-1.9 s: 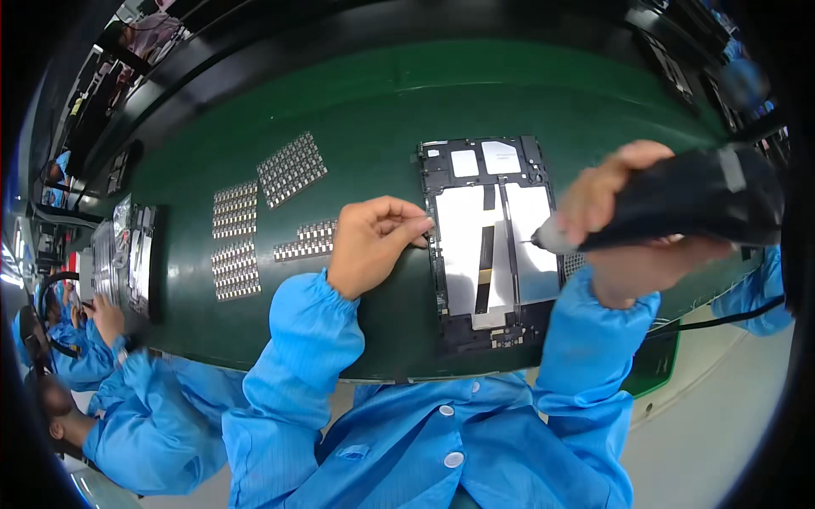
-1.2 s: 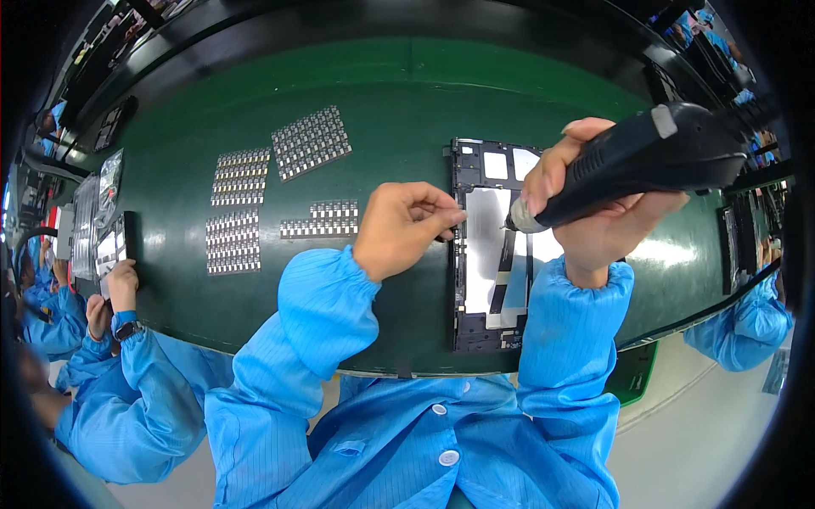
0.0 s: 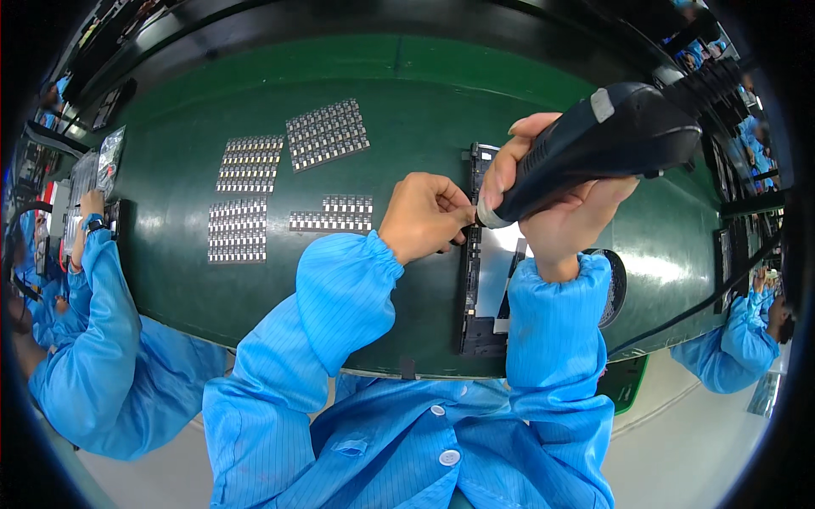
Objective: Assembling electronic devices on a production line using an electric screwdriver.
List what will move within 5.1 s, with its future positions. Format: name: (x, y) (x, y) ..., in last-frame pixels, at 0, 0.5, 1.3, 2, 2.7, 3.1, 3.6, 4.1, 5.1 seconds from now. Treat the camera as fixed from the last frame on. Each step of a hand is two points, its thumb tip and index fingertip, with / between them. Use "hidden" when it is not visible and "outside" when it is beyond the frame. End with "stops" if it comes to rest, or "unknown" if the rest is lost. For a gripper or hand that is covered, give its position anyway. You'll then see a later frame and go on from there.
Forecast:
black electric screwdriver: (592, 149) (605, 163) (694, 255) (708, 254) (650, 168) (597, 128) (583, 125) (658, 173) (640, 232)
open black tablet chassis: (504, 249) (504, 250) (522, 251) (515, 252) (519, 251) (512, 248) (508, 249) (514, 246) (462, 23)
left hand: (470, 212)/(465, 215) (477, 212)/(465, 214) (464, 211)/(449, 212) (454, 206)/(450, 208) (468, 215)/(466, 219) (469, 215)/(466, 218) (467, 217)/(465, 220) (468, 212)/(464, 202) (390, 90)/(383, 67)
right hand: (647, 192)/(511, 124) (479, 175)/(520, 142) (653, 230)/(671, 226) (663, 229)/(689, 218) (562, 154)/(591, 132) (498, 135)/(527, 113) (472, 147)/(502, 117) (579, 148)/(614, 120) (573, 218)/(600, 201)

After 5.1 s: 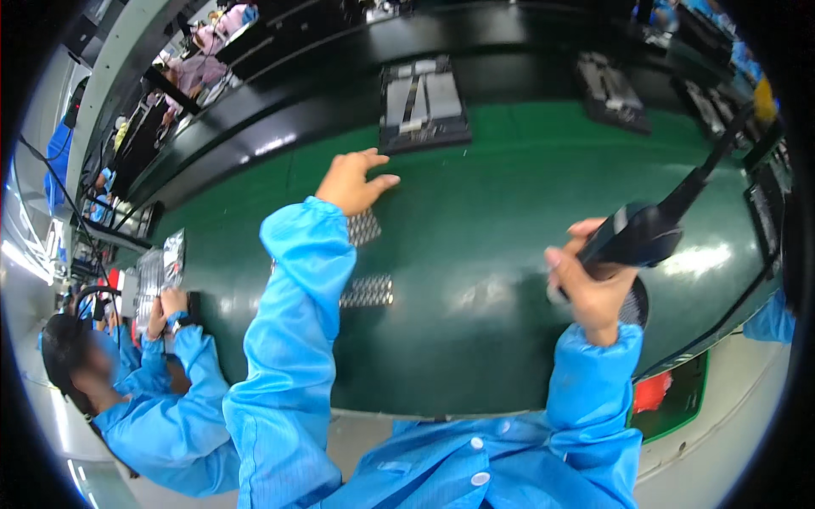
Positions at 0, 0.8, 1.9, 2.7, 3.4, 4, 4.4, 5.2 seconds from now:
black electric screwdriver: (624, 242) (623, 242) (558, 244) (503, 257) (710, 216) (692, 234) (691, 230) (703, 256)
open black tablet chassis: (611, 92) (611, 92) (611, 92) (602, 77) (535, 268) (522, 284) (530, 294) (529, 295)
left hand: (391, 179)/(382, 159) (366, 293)/(358, 279) (435, 199)/(445, 192) (535, 84)/(543, 69) (473, 371)/(486, 343) (480, 158)/(479, 153) (494, 180)/(481, 166) (452, 279)/(453, 271)
right hand: (551, 252)/(576, 227) (552, 248)/(579, 223) (532, 264)/(550, 245) (508, 284)/(526, 249) (661, 227)/(671, 191) (637, 231)/(653, 219) (633, 228)/(649, 217) (656, 244)/(681, 218)

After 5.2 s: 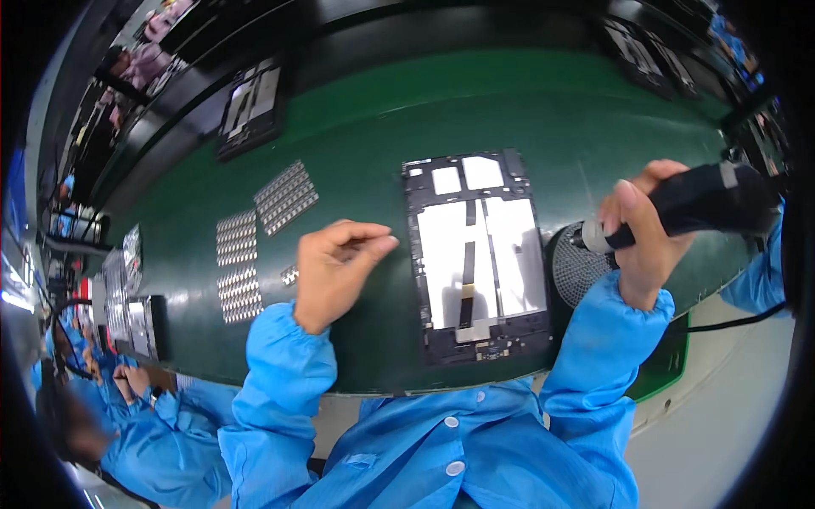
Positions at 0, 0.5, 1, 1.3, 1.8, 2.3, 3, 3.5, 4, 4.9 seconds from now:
black electric screwdriver: (681, 206) (552, 144) (511, 138) (509, 139) (451, 121) (449, 144) (667, 187) (669, 185) (665, 182) (520, 118)
narrow strip of small metal parts: (290, 274) (290, 274) (290, 274) (290, 274) (290, 274) (290, 274) (311, 252) (327, 264) (326, 263) (326, 244)
left hand: (386, 243)/(387, 234) (415, 230)/(416, 228) (416, 229)/(414, 225) (419, 230)/(413, 226) (417, 230)/(414, 227) (421, 224)/(416, 222) (311, 271)/(295, 244) (318, 272)/(308, 253) (315, 264)/(315, 246) (374, 279)/(370, 271)
right hand: (623, 190)/(652, 162) (430, 190)/(460, 141) (409, 181)/(432, 144) (407, 180)/(432, 133) (361, 181)/(379, 138) (355, 206)/(366, 167) (591, 194)/(623, 142) (596, 179)/(623, 161) (585, 176)/(603, 164) (416, 166)/(437, 132)

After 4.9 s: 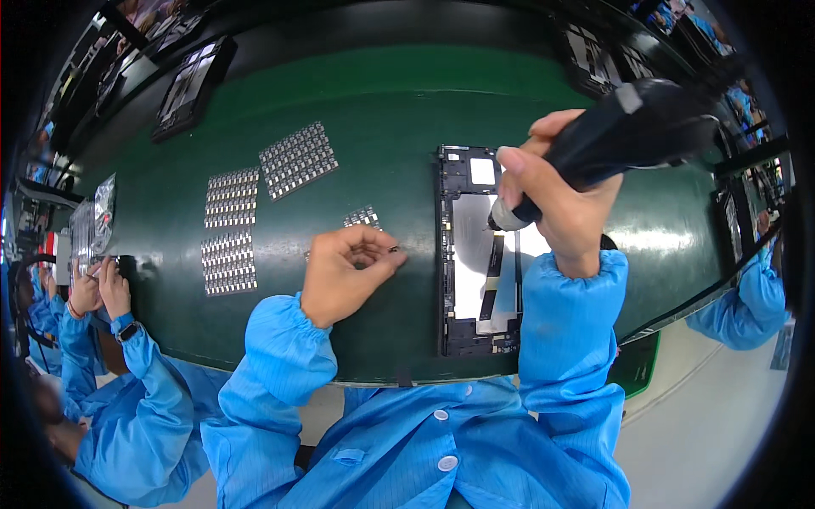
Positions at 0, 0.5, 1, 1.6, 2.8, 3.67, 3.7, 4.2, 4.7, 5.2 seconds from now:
black electric screwdriver: (611, 143) (558, 111) (546, 105) (535, 114) (588, 216) (542, 216) (543, 215) (678, 245) (699, 255) (691, 240)
open black tablet chassis: (486, 251) (486, 251) (486, 251) (486, 251) (368, 45) (278, 56) stops
open black tablet chassis: (588, 57) (588, 57) (588, 57) (588, 57) (588, 57) (601, 43) (601, 41) (557, 167) (487, 256) (517, 244)
left hand: (393, 261)/(389, 252) (388, 232)/(389, 223) (359, 221)/(373, 213) (365, 231)/(380, 214) (419, 89)/(414, 68) (489, 50)/(509, 32) (489, 43)/(507, 28) (430, 250)/(467, 211) (440, 367)/(461, 340) (468, 343)/(493, 336)
right hand: (504, 156)/(528, 129) (456, 131)/(482, 105) (441, 133)/(466, 109) (416, 160)/(442, 123) (521, 219)/(544, 197) (533, 231)/(553, 196) (535, 229)/(554, 195) (612, 257)/(635, 210) (654, 237)/(670, 225) (643, 222)/(659, 210)

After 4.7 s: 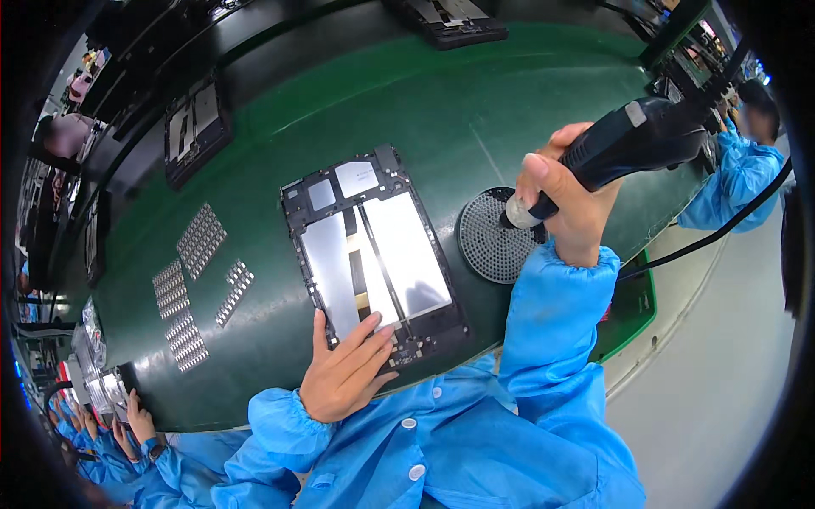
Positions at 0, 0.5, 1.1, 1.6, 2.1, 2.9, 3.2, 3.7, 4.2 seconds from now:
black electric screwdriver: (611, 153) (595, 139) (594, 138) (580, 151) (375, 119) (302, 126) (299, 126) (293, 130) (297, 132)
open black tablet chassis: (372, 261) (387, 240) (389, 242) (389, 242) (389, 242) (383, 244) stops
left hand: (384, 378)/(386, 349) (381, 352)/(395, 340) (327, 309)/(322, 300) (313, 270)/(311, 263) (328, 234)/(326, 232) stops
right hand: (531, 161)/(554, 137) (515, 150)/(536, 127) (507, 154)/(530, 133) (510, 151)/(533, 103) (293, 194)/(310, 141) (250, 200)/(257, 164) (251, 197)/(261, 161) (249, 206)/(259, 172) (252, 209)/(257, 167)

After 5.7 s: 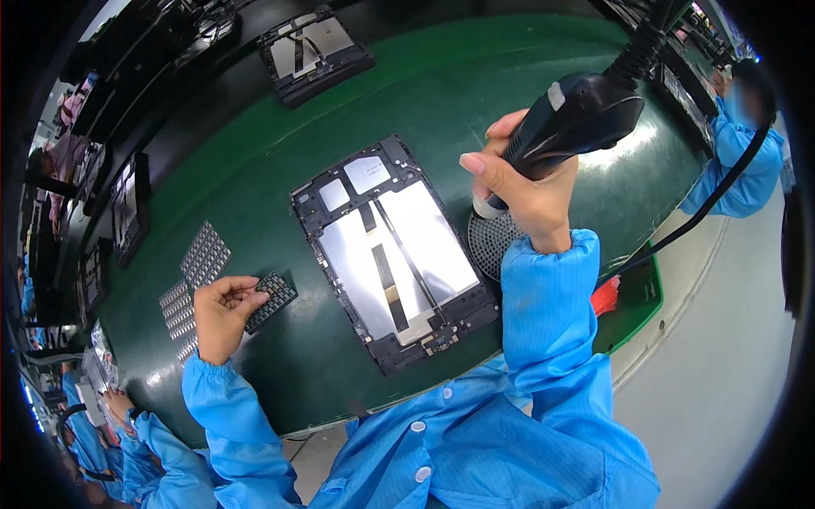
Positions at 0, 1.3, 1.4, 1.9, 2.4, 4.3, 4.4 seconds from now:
narrow strip of small metal parts: (269, 302) (261, 290) (261, 290) (263, 290) (263, 292) hidden (264, 286)
left hand: (263, 298)/(256, 282) (280, 299)/(276, 292) stops

